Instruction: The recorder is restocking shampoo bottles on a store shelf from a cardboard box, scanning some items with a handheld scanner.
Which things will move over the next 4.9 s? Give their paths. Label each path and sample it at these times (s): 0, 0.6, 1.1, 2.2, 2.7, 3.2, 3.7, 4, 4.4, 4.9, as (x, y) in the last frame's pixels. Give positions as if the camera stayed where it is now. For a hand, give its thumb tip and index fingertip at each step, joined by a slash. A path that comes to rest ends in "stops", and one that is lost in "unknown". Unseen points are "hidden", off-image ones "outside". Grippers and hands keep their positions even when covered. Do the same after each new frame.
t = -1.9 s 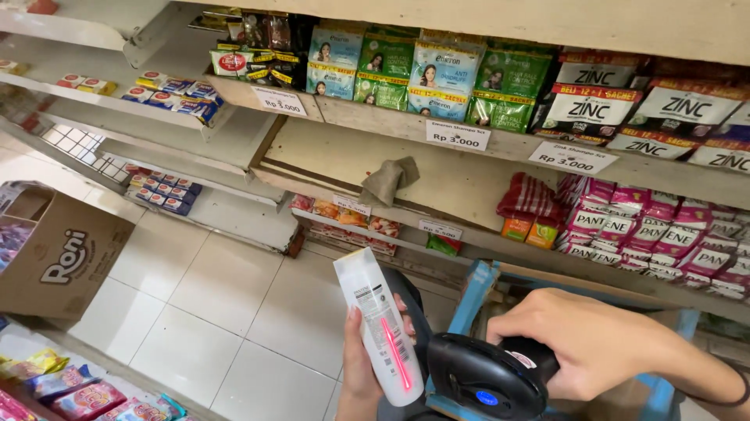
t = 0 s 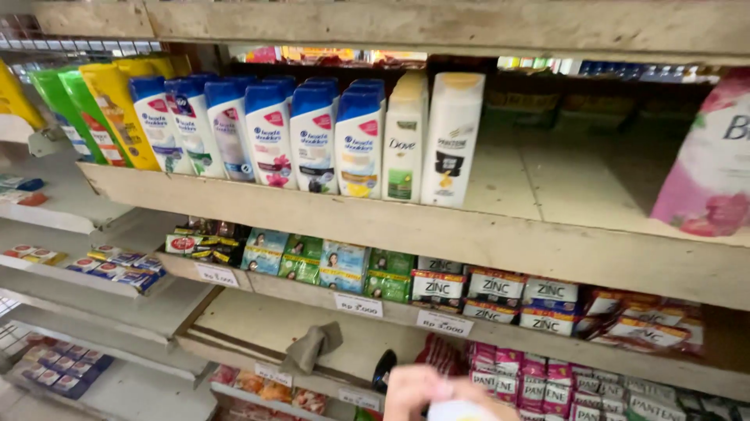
white Pantene bottle with black label: (459, 412) (529, 133) (498, 126) (470, 72) (469, 73) (468, 72) (470, 71) (469, 72) (483, 53) hidden
left hand: (431, 390)/(431, 387) (477, 241)/(500, 196) (472, 236)/(486, 197) (468, 234)/(485, 197) (469, 234)/(484, 199) (470, 234)/(485, 197) (470, 234)/(486, 197) (468, 233)/(485, 195) (469, 313)/(477, 278) outside
right hand: (457, 416)/(451, 383) (499, 182)/(497, 164) (486, 200)/(475, 183) (475, 194)/(460, 168) (474, 194)/(459, 166) (476, 192)/(461, 163) (474, 192)/(460, 160) (472, 190)/(461, 155) (514, 201)/(517, 188) outside

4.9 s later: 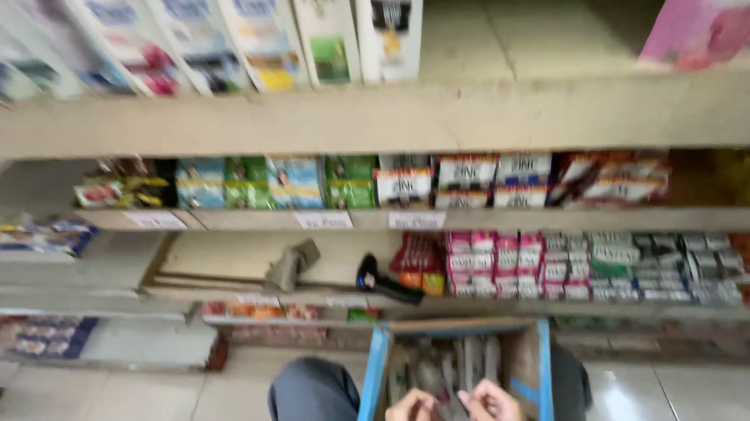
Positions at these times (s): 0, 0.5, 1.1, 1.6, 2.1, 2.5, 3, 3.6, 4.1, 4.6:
white Pantene bottle with pink label: hidden (496, 381) (496, 381) (493, 378) (450, 388) (452, 404) (452, 410) (452, 410) (454, 415) (421, 418)
left hand: (429, 398)/(430, 405) (408, 414)/(418, 417) (402, 394)/(412, 398) (406, 393)/(415, 398) (403, 393)/(412, 398) (401, 393)/(411, 397) (400, 397)/(408, 400) (405, 399)/(411, 401) (409, 395)/(412, 397) (401, 388)/(420, 398)
right hand: (463, 395)/(475, 405) outside (474, 406)/(485, 412) (467, 402)/(490, 398) (463, 387)/(472, 374) (462, 394)/(483, 393) (470, 391)/(478, 388) (469, 392)/(482, 403) (434, 403)/(454, 412) (411, 412)/(421, 413)

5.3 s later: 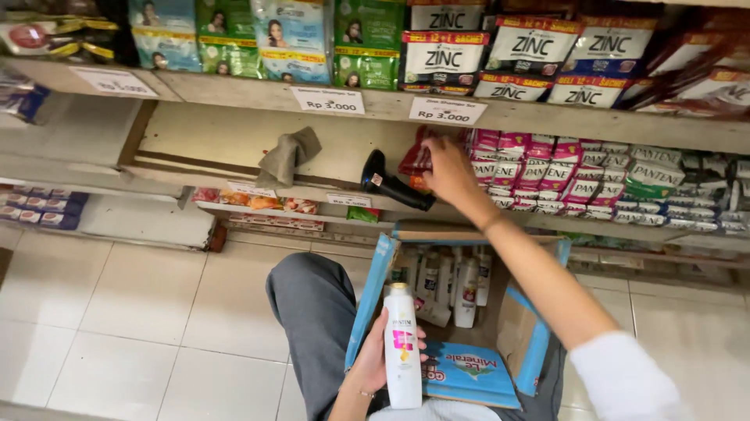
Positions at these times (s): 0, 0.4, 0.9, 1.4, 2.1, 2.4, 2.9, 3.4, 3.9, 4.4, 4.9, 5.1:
red checked cloth: (422, 153) (429, 154) (518, 292) (394, 335) (407, 304) (413, 309) (415, 317) (413, 324) (407, 342) (417, 285) (417, 282) (420, 290)
white Pantene bottle with pink label: (402, 346) (406, 341) (410, 342) (407, 288) (408, 376) (409, 370) (412, 336) (414, 338) (412, 339) (410, 354) stops
left hand: (384, 309)/(416, 316) (387, 304)/(421, 313) (394, 305)/(426, 318) (400, 325)/(420, 322) (393, 319)/(411, 310) (380, 307)/(414, 308) (378, 308)/(415, 308) stops
right hand: (426, 172)/(425, 150) (442, 172)/(444, 162) (566, 279)/(568, 266) (423, 393)/(417, 368) (379, 361)/(386, 303) (382, 365)/(394, 303) (393, 382)/(396, 330) (391, 388)/(390, 325) (387, 403)/(391, 334) (378, 337)/(394, 292) (380, 325)/(393, 286) (384, 340)/(395, 297)

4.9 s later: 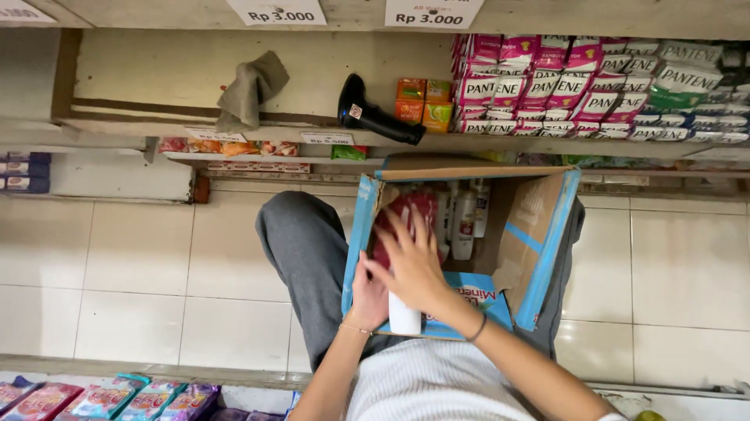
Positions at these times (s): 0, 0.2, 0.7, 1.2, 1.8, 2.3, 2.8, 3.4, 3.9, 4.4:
red checked cloth: (404, 225) (408, 232) (401, 233) (400, 283) (399, 270) (401, 272) (395, 249) (397, 242) (397, 249) (416, 283)
white Pantene bottle with pink label: (404, 292) (403, 294) (399, 291) (397, 267) (394, 266) (394, 271) (392, 298) (399, 294) (400, 287) (403, 264)
left hand: (361, 253)/(403, 247) (360, 254)/(404, 247) (364, 252)/(393, 238) (375, 255)/(408, 254) (382, 261)/(399, 250) (381, 265)/(401, 255) (380, 262)/(403, 256) (386, 257)/(403, 245) stops
right hand: (368, 272)/(379, 231) (374, 287)/(381, 243) (366, 283)/(377, 231) (377, 332)/(376, 275) (381, 318)/(376, 266) (386, 323)/(381, 263) (384, 267)/(404, 218) (388, 247)/(408, 210) (390, 250)/(402, 215) (385, 296)/(395, 249)

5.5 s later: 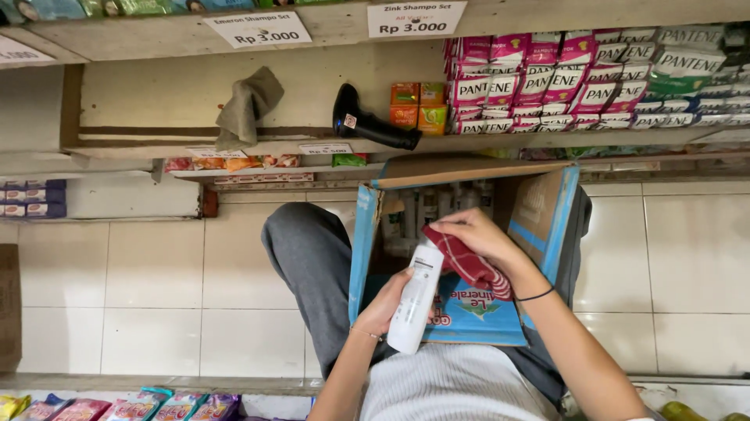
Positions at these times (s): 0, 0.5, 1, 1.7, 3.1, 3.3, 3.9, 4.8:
red checked cloth: (469, 262) (481, 269) (495, 277) (483, 278) (448, 321) (454, 316) (472, 296) (448, 266)
white Pantene bottle with pink label: (415, 296) (411, 294) (417, 302) (416, 302) (405, 273) (402, 272) (403, 266) (437, 305)
left hand: (409, 268)/(431, 286) (405, 270)/(427, 282) (414, 278)/(432, 289) (414, 281)/(431, 288) (396, 256)/(415, 261) (393, 256)/(413, 260) (392, 253)/(411, 257) (429, 279)/(434, 255)
right hand: (439, 228)/(434, 231) (448, 232)/(441, 237) (452, 244)/(450, 248) (447, 240)/(445, 242) (437, 310)/(410, 300) (440, 304)/(414, 295) (421, 309)/(405, 298) (423, 244)/(425, 229)

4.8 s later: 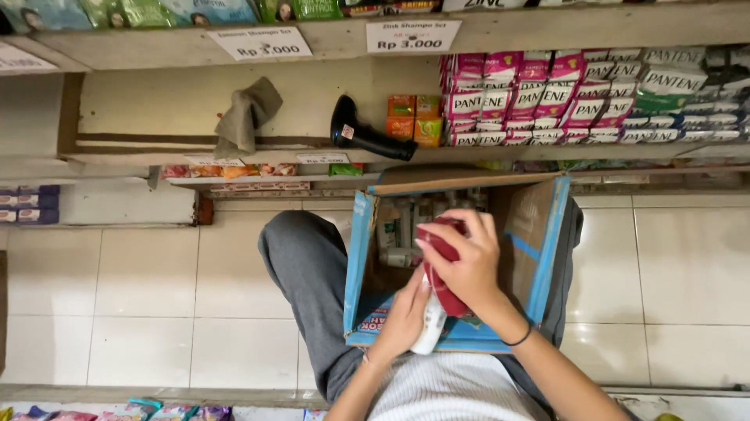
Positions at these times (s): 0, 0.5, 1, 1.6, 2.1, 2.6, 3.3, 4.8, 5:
black handheld barcode scanner: (366, 136) (366, 136) (366, 136) (366, 136) (366, 136) (366, 136) (354, 161) (356, 97) (359, 97)
red checked cloth: (443, 267) (431, 297) (492, 299) (490, 315) (439, 291) (374, 275) stops
white Pantene bottle with pink label: (432, 306) (434, 267) (444, 320) (414, 334) (385, 281) (353, 280) (296, 286) (334, 270) (337, 259)
left hand: (425, 281)/(430, 258) (433, 305)/(420, 255) (456, 341)/(451, 276) (414, 355)/(427, 297) (387, 298)/(383, 248) (328, 269)/(379, 266) (269, 281)/(307, 257) (327, 266)/(325, 233) (333, 259)/(321, 222)
right hand: (419, 245)/(421, 231) (414, 285)/(427, 245) (471, 259)/(462, 243) (448, 285)/(433, 287) (409, 243)/(405, 232) (382, 180)/(379, 178) (378, 181)/(361, 158) (369, 122)/(363, 79) (375, 128)/(364, 79)

